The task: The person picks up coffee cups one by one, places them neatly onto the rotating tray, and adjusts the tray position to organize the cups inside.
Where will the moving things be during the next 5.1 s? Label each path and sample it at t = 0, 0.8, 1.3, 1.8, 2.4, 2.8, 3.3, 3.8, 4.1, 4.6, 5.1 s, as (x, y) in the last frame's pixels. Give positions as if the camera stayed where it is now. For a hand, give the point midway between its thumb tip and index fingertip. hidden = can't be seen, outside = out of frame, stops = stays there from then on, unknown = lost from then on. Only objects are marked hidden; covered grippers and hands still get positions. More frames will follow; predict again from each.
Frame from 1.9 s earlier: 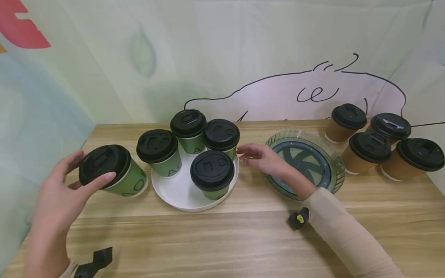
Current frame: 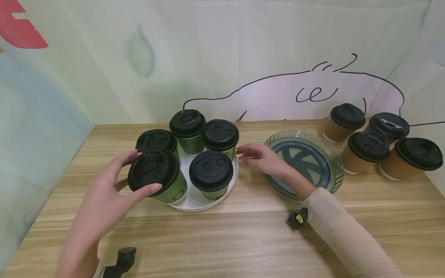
green paper coffee cup with black lid: (158, 177) (168, 177) (168, 178) stops
left hand: (143, 165) (153, 166) (155, 167) unknown

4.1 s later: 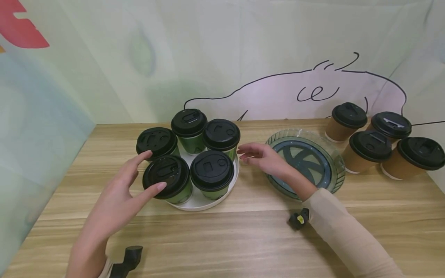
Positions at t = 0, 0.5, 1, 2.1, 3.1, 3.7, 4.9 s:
left hand: (151, 165) (151, 163) (161, 157) (217, 139) (261, 148) (270, 160) (265, 164)
right hand: (233, 154) (232, 154) (232, 153) (249, 130) (269, 127) (273, 132) (279, 138)

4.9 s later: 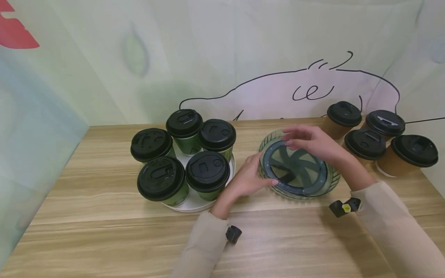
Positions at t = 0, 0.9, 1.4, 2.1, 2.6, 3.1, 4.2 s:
right hand: (275, 138) (293, 133) (305, 129) (334, 126) (350, 130) (352, 138) (355, 135)

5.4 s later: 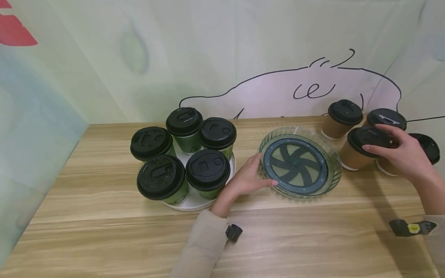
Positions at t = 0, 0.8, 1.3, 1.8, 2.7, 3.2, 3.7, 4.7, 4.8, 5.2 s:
brown paper coffee cup with black lid: (364, 149) (371, 145) (373, 142) (367, 139) (346, 137) (337, 136) (323, 135) (286, 139) (284, 139) (280, 140)
right hand: (359, 134) (367, 131) (369, 125) (363, 123) (341, 122) (334, 121) (320, 120) (279, 127) (276, 127) (272, 128)

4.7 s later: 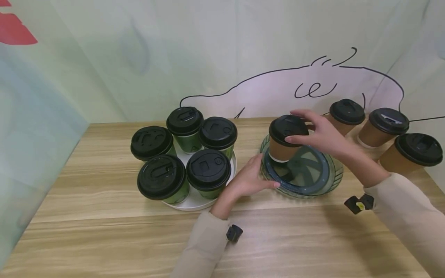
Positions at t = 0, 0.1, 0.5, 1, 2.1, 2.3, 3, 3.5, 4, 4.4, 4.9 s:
right hand: (280, 126) (277, 127) (273, 128) (272, 128) (277, 126) (281, 125) (297, 127) (307, 129) (311, 131) stops

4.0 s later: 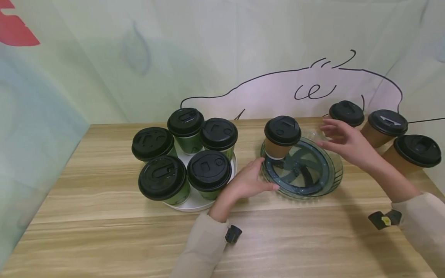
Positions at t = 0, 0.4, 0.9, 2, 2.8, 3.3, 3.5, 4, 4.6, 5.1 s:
brown paper coffee cup with black lid: (281, 137) (282, 136) (283, 136) (285, 134) (286, 134) (287, 133) (288, 132) (289, 131) (291, 131) (293, 131)
right hand: (311, 132) (312, 134) (312, 134) (317, 136) (318, 138) (318, 139) (320, 139) (322, 139) (324, 139) (329, 139)

